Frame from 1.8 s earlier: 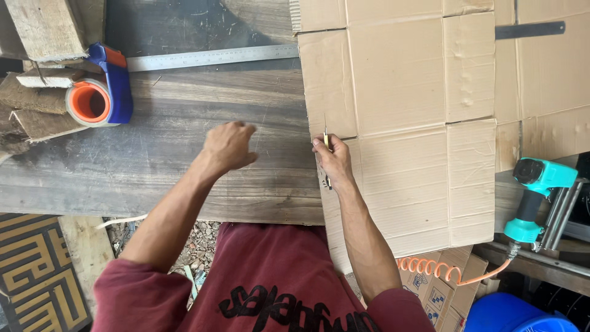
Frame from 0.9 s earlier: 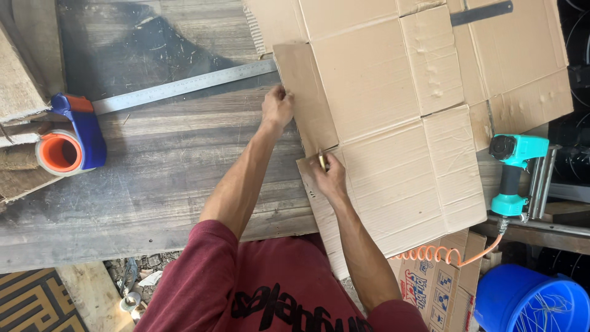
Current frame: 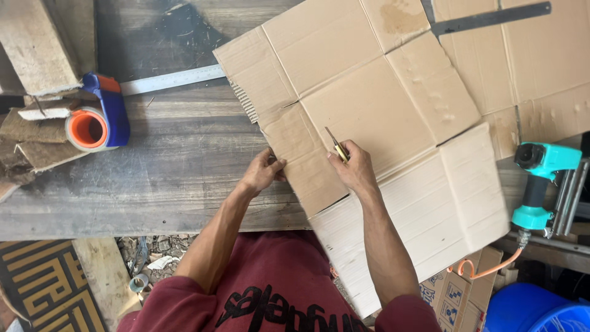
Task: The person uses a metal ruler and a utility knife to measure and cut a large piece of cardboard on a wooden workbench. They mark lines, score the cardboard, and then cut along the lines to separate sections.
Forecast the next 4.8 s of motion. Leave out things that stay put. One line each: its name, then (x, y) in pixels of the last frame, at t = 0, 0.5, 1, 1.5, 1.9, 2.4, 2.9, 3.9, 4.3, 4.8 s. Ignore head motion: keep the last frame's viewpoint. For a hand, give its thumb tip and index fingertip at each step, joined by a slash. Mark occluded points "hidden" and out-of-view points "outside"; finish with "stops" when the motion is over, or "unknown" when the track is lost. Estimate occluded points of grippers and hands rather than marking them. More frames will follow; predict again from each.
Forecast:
large flattened cardboard box: (364, 134) (372, 145) (367, 139) (359, 120) (363, 117) (365, 115) (371, 117) (375, 117) (370, 111) (375, 115)
yellow utility knife: (340, 152) (303, 120) (282, 84) (286, 65) (277, 61) (264, 56) (257, 50) (266, 55) (265, 58) (261, 61)
left hand: (282, 159)/(281, 157) (290, 165)/(287, 160) (247, 68)/(235, 49) (245, 50)/(245, 46) (244, 36)/(246, 37) (243, 35)/(246, 37) (244, 36)/(247, 39) (252, 38)/(253, 39) (246, 37)/(248, 40) (252, 53)/(253, 55)
right hand: (330, 156)/(335, 152) (294, 127)/(301, 120) (281, 90)/(283, 64) (284, 72)/(288, 47) (277, 69)/(273, 72) (265, 62)/(269, 77) (260, 60)/(269, 69) (270, 66)/(278, 75) (270, 67)/(280, 78) (266, 71)/(274, 79)

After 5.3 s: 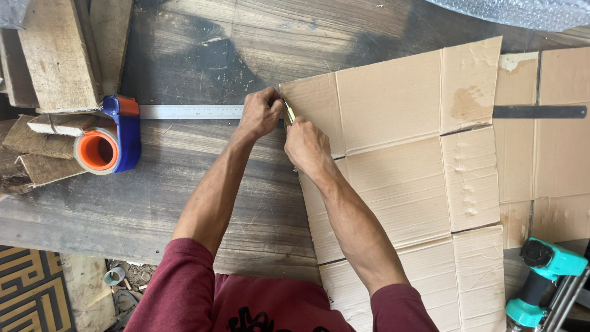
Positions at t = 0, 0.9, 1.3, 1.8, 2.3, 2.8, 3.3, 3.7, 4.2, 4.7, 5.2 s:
large flattened cardboard box: (399, 194) (402, 192) (402, 191) (399, 191) (397, 190) (396, 189) (396, 192) (390, 186) stops
yellow utility knife: (289, 113) (295, 113) (298, 115) (298, 139) (297, 141) (295, 133) (298, 143) (297, 162) (296, 143) (297, 145) (302, 145)
left hand: (281, 103)/(281, 105) (285, 100)/(285, 103) (288, 101)/(289, 105) (282, 99)/(282, 102) (307, 84)/(297, 91) (303, 85)/(291, 99) (302, 85)/(300, 99) (299, 76)/(282, 94) (299, 79)/(293, 102) (298, 78)/(280, 96) (287, 83)/(274, 86)
right hand: (292, 127)/(299, 133) (300, 133)/(305, 137) (302, 130)/(308, 135) (303, 153)/(310, 157) (297, 157)/(305, 162) (294, 148)/(302, 153) (300, 157)/(307, 162) (299, 170)/(306, 172) (298, 157)/(307, 161) (309, 163)/(309, 163) (303, 158)/(313, 161)

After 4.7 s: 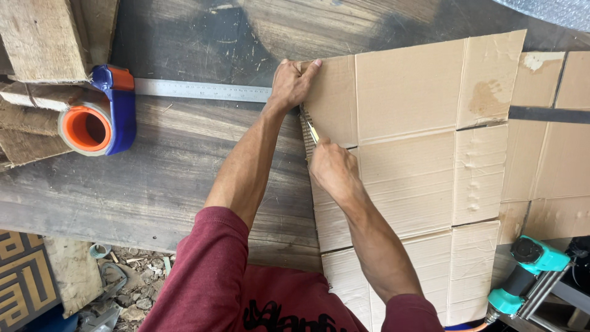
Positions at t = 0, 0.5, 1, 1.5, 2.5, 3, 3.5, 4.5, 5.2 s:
yellow utility knife: (313, 134) (320, 135) (322, 136) (321, 141) (313, 133) (310, 131) (311, 143) (310, 168) (316, 192)
thin cardboard strip: hidden hidden hidden hidden hidden hidden hidden (299, 126) (242, 176)
left hand: (319, 59)/(298, 78) (308, 64)/(292, 66) (310, 130)/(302, 113) (306, 122)/(303, 120) (301, 120)/(299, 122) (300, 120)/(299, 122) (299, 124)/(298, 126) (298, 117)/(298, 120) (253, 164)/(251, 161)
right hand: (326, 154)/(324, 154) (320, 150)/(329, 152) (321, 152)/(327, 155) (321, 155)/(325, 160) (317, 147)/(319, 149) (316, 153)/(317, 152) (318, 165)/(318, 164) (316, 190)/(317, 187) (312, 208)/(316, 212)

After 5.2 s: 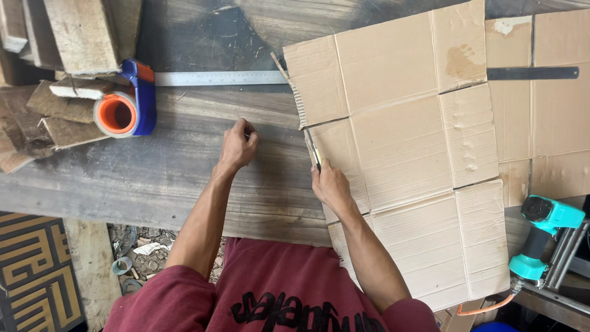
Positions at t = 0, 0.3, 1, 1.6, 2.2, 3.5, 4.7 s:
large flattened cardboard box: (401, 160) (401, 160) (401, 179) (406, 177) (429, 134) (396, 121) (333, 126)
yellow utility knife: (316, 156) (312, 161) (355, 185) (365, 199) (439, 204) (462, 184) (366, 215)
thin cardboard strip: (247, 136) (233, 162) (205, 217) stops
left hand: (257, 134)/(255, 133) (231, 183)/(229, 180) (329, 163)/(307, 147) (332, 182)/(328, 180) (373, 83)/(360, 78) (338, 164)/(319, 150) (370, 218)/(358, 188)
right hand: (313, 170)/(318, 175) (309, 174)/(315, 178) (350, 194)/(352, 198) (361, 210)/(361, 212) (429, 212)/(425, 216) (456, 195)/(458, 193) (359, 222)/(355, 229)

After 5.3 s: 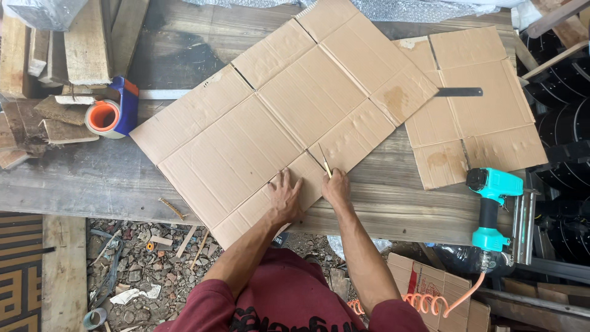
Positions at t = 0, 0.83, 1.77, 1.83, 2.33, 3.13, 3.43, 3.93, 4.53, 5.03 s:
large flattened cardboard box: (284, 118) (320, 119) (321, 125) (322, 121) (314, 116) (314, 116) (314, 116) (314, 116) (314, 116) (320, 98)
yellow utility knife: (327, 169) (314, 180) (294, 134) (289, 126) (256, 98) (230, 83) (233, 85) (236, 90) (236, 79) (244, 45)
long metal ruler: (177, 94) (177, 94) (177, 94) (177, 94) (187, 96) (184, 85) (184, 84) (184, 87) (190, 55) (190, 15)
left hand: (304, 217)/(301, 179) (268, 210)/(290, 177) (208, 116)/(207, 106) (196, 112)/(196, 103) (187, 102)/(180, 93) (185, 91)/(179, 82) (187, 92)/(181, 84) (186, 93)/(180, 84) (190, 60)/(188, 58) (183, 20)/(172, 15)
right hand: (325, 176)/(328, 175) (307, 187)/(310, 192) (291, 135)/(294, 140) (284, 128)/(288, 134) (254, 100)/(259, 105) (228, 83)/(232, 87) (232, 87)/(235, 90) (235, 90)/(237, 94) (234, 79)/(238, 82) (242, 47)/(243, 30)

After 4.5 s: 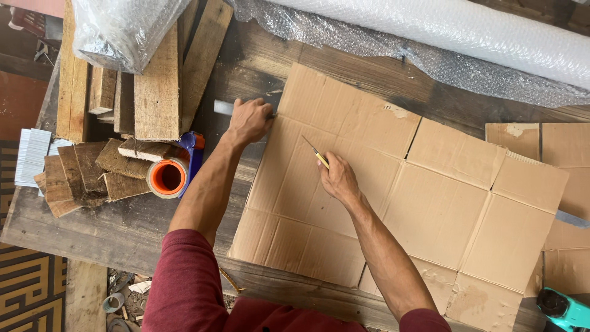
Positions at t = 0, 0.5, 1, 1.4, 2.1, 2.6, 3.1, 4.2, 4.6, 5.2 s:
large flattened cardboard box: (401, 201) (409, 191) (394, 222) (395, 228) stops
yellow utility knife: (322, 160) (348, 135) (308, 193) (359, 147) (366, 173) (326, 171) (288, 162) (285, 161) (286, 161) (368, 167)
long metal ruler: (272, 116) (291, 89) (404, 126) (425, 150) (450, 194) (431, 187) (416, 187) (386, 164) (392, 167) (452, 184)
left hand: (271, 121)/(268, 117) (280, 92)/(270, 85) (292, 101)/(274, 94) (306, 146)/(283, 143) (317, 178)/(300, 155) (308, 182)/(291, 160) (297, 188)/(282, 161) (295, 181)/(282, 159) (297, 181)/(283, 161) (298, 184)/(288, 159)
right hand: (321, 161)/(322, 161) (345, 138)/(349, 117) (314, 195)/(311, 183) (352, 152)/(358, 137) (366, 178)/(367, 170) (330, 173)/(329, 160) (293, 167)/(291, 153) (293, 158)/(285, 150) (292, 158)/(286, 150) (369, 173)/(372, 159)

